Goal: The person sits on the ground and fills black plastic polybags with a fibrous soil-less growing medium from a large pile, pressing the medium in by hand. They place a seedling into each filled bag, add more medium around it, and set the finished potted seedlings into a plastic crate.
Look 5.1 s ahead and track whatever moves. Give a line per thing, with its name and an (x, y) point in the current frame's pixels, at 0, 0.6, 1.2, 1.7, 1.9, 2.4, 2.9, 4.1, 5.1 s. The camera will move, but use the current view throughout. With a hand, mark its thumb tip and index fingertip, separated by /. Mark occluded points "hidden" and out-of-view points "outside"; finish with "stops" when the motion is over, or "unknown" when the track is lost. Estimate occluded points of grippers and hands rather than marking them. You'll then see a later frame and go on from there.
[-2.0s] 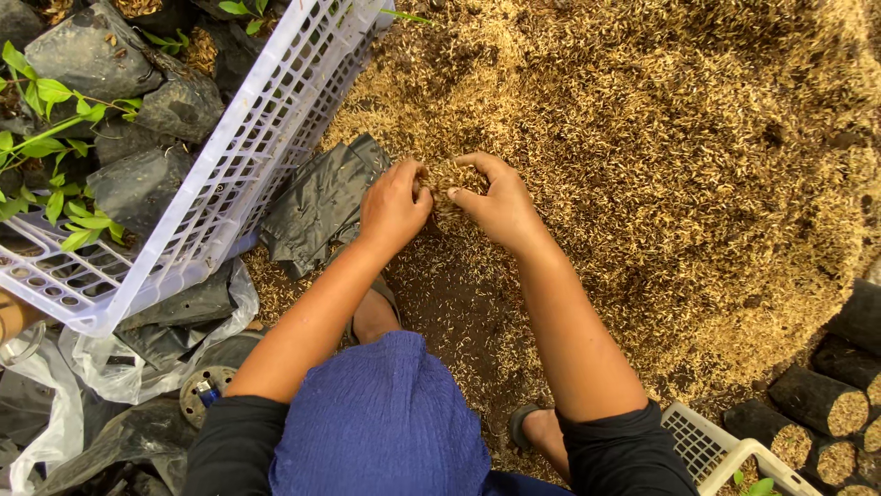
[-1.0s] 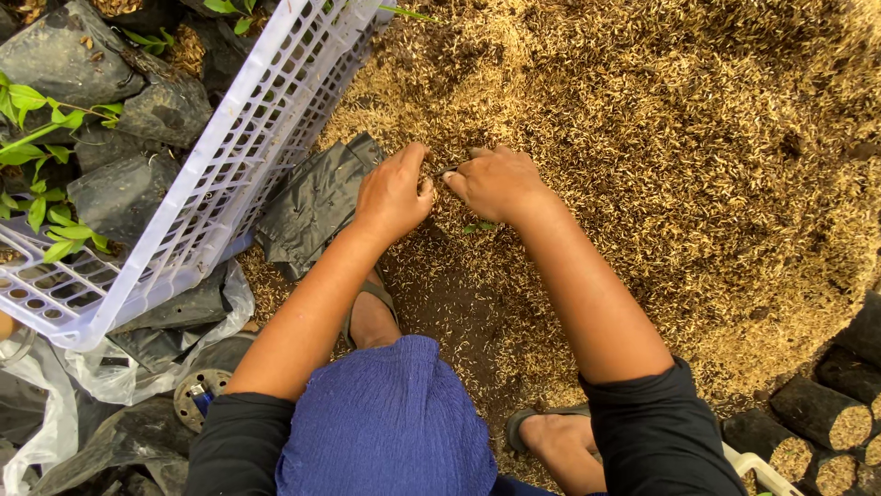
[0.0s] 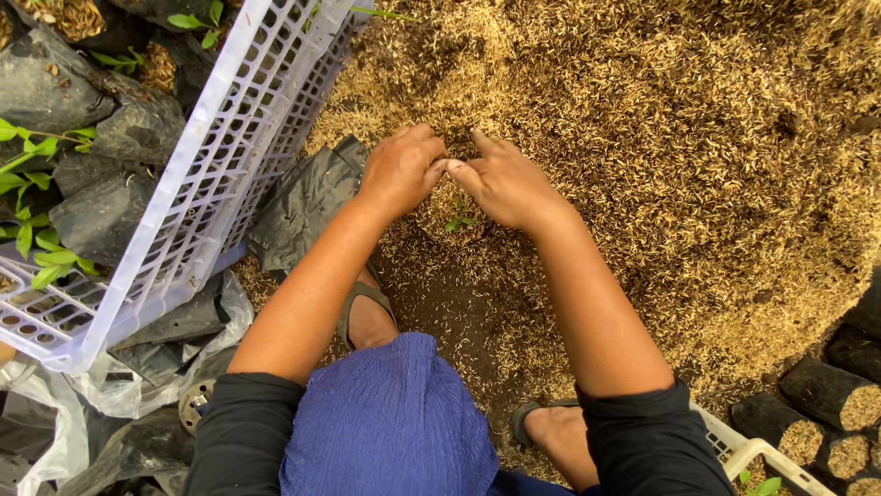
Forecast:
filled black polybag with seedling: (453, 205) (454, 217) (455, 201) (457, 196) (454, 199) (440, 204) (459, 212) (444, 225) (438, 234)
left hand: (446, 164)/(442, 157) (495, 173)/(489, 178) (423, 243)/(432, 232) (420, 237)/(425, 232) (415, 224)/(403, 204) (420, 196)/(404, 165) (431, 176)/(427, 163) (445, 176)/(442, 174) (465, 188)/(468, 182)
right hand: (446, 166)/(458, 172) (480, 184)/(483, 184) (472, 265)/(461, 237) (456, 253)/(450, 244) (451, 261)/(448, 244) (405, 188)/(422, 188) (431, 169)/(444, 174) (449, 193)/(456, 196) (465, 228)/(467, 209)

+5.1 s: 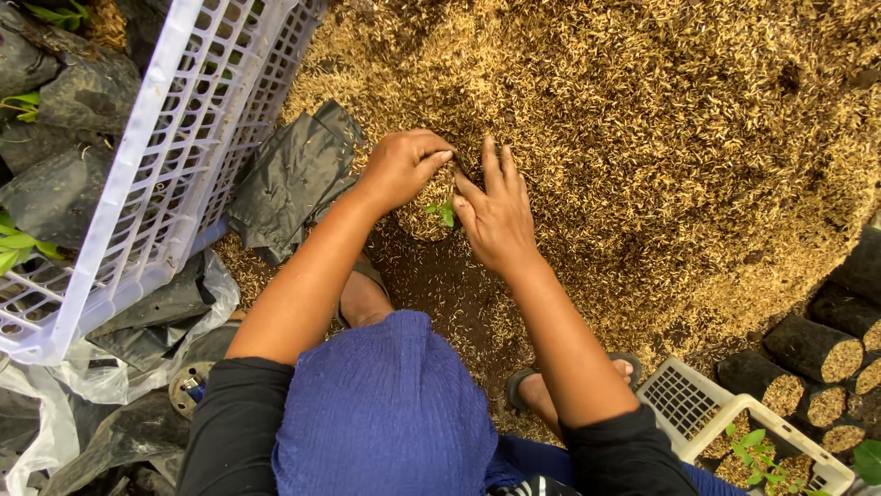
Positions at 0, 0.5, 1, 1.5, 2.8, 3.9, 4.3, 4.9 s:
left hand: (456, 152)/(458, 147) (407, 116)/(437, 118) (392, 191)/(387, 150) (464, 171)/(466, 166) (448, 246)/(449, 212) (416, 138)/(436, 132) (401, 176)/(390, 141) (433, 146)/(435, 140)
right hand: (456, 196)/(457, 176) (466, 201)/(469, 175) (454, 182)/(457, 156) (460, 200)/(462, 187) (499, 171)/(500, 159) (467, 199)/(475, 170) (454, 185)/(459, 159) (437, 182)/(441, 180)

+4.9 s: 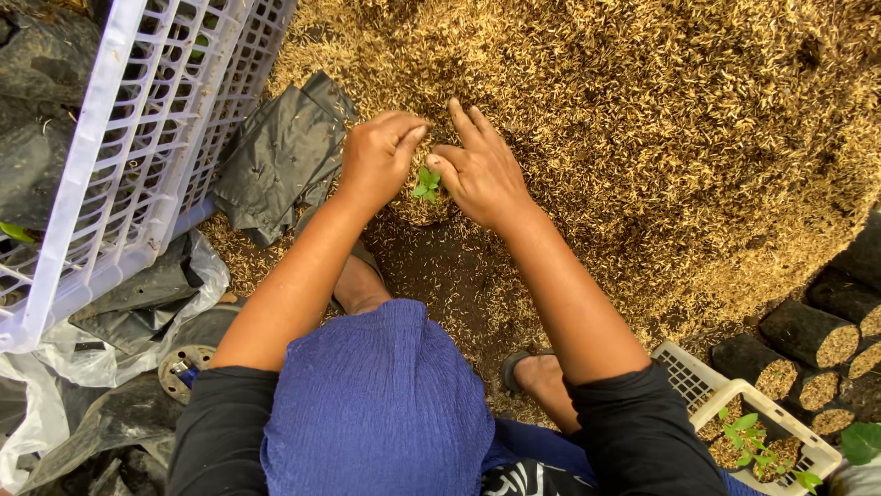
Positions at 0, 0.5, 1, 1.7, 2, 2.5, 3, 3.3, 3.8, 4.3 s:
left hand: (428, 121)/(431, 115) (367, 111)/(399, 89) (409, 154)/(411, 123) (400, 172)/(388, 129) (393, 180)/(388, 144) (440, 204)/(431, 172) (422, 194)/(419, 179) (416, 196)/(402, 157) (400, 160)/(391, 133) (399, 160)/(392, 138)
right hand: (433, 160)/(437, 159) (464, 184)/(469, 160) (456, 187)/(451, 155) (459, 192)/(467, 188) (460, 185)/(463, 184) (517, 217)/(495, 202) (469, 175)/(457, 148) (454, 200)/(453, 194) (444, 167)/(459, 135) (454, 167)/(446, 148)

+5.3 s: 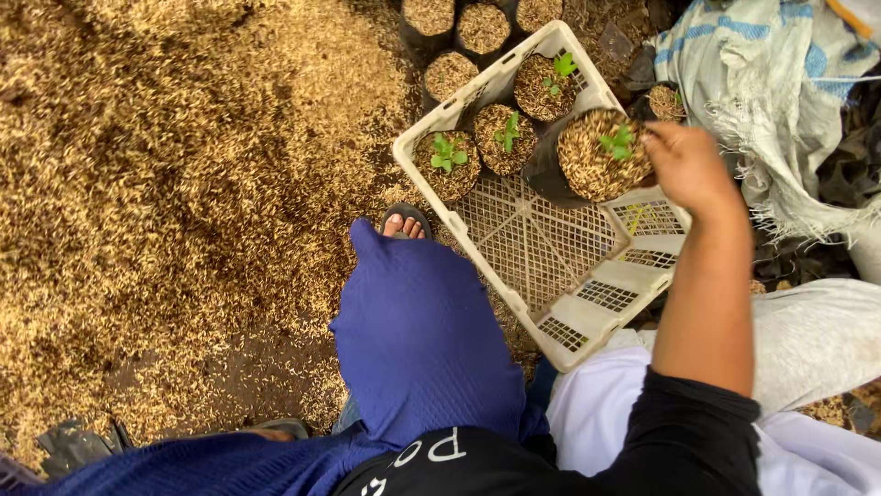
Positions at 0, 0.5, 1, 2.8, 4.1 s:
filled black polybag with seedling: (592, 157) (566, 149) (521, 136) stops
left hand: (98, 320)/(76, 295) (109, 365)/(68, 337) (100, 378)/(26, 343) outside (97, 461)/(92, 457)
right hand: (642, 141)/(641, 124) (591, 146)/(599, 148) (601, 106)/(615, 113) (146, 215)/(107, 182) (194, 137)/(165, 112)

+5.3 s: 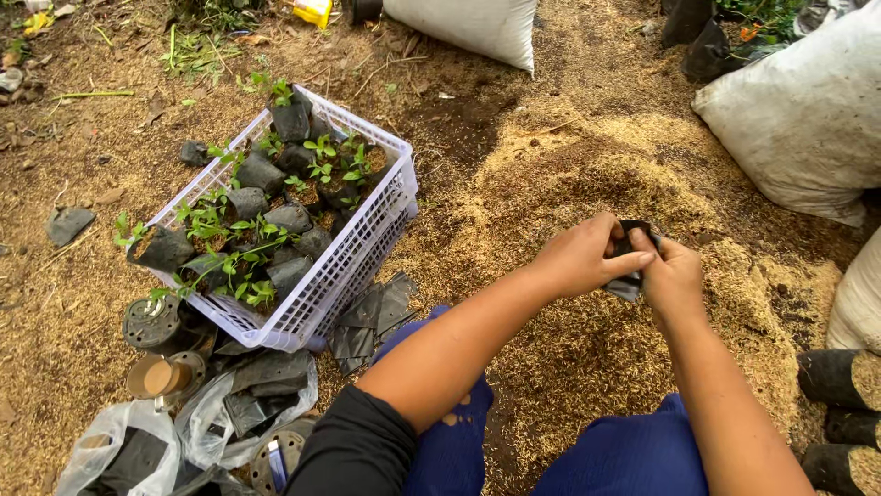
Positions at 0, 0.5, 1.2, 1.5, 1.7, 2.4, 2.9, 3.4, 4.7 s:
empty black polybag: (630, 259) (613, 251) (597, 232) (601, 257) (600, 259) (653, 243) (644, 289) (615, 223) (623, 302)
left hand: (647, 260)/(611, 240) (590, 245)/(591, 232) (540, 221)/(550, 201) (577, 231)/(571, 225) (594, 225)/(590, 220) (685, 319)/(682, 304) (592, 252)/(599, 230) (544, 213)/(536, 205) (625, 243)/(598, 246)
right hand: (637, 236)/(627, 243) (621, 247)/(620, 243) (641, 265)/(652, 254) (632, 262)/(662, 240) (612, 265)/(612, 254) (633, 241)/(626, 251) (626, 264)/(608, 263) (655, 257)/(643, 253) (594, 273)/(579, 251)

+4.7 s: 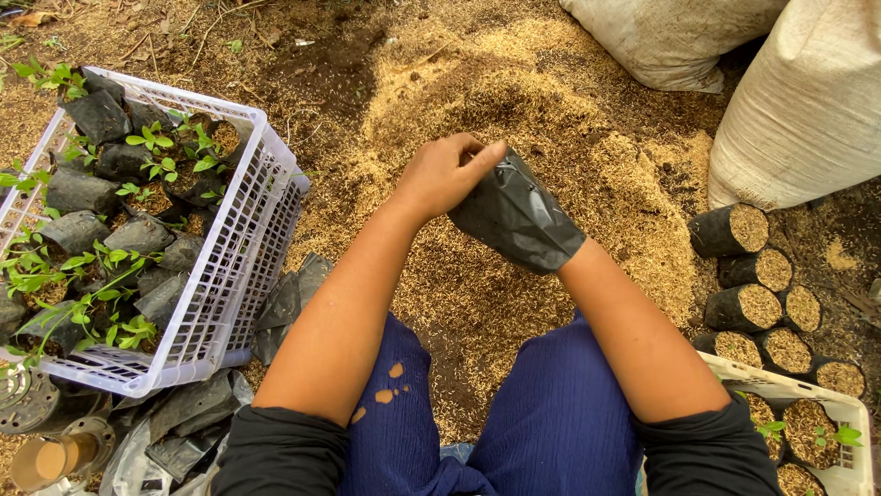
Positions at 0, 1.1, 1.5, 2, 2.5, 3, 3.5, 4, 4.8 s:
empty black polybag: (516, 211) (518, 166) (505, 168) (540, 182) (553, 168) (571, 155) (432, 198) (322, 236) (375, 285)
left hand: (502, 151)/(483, 163) (454, 152)/(454, 150) (453, 130)/(450, 134) (479, 152)/(471, 151) (486, 138)/(482, 137) (545, 224)/(555, 133) (415, 175)/(417, 149) (292, 230)/(296, 211) (348, 272)/(344, 265)
right hand: (481, 190)/(464, 172) (543, 175)/(518, 144) (575, 158)/(541, 153) (511, 158)/(497, 147) (537, 141)/(516, 128) (568, 145)/(543, 128) (429, 174)/(420, 163) (362, 355)/(340, 338) (411, 285)/(408, 280)

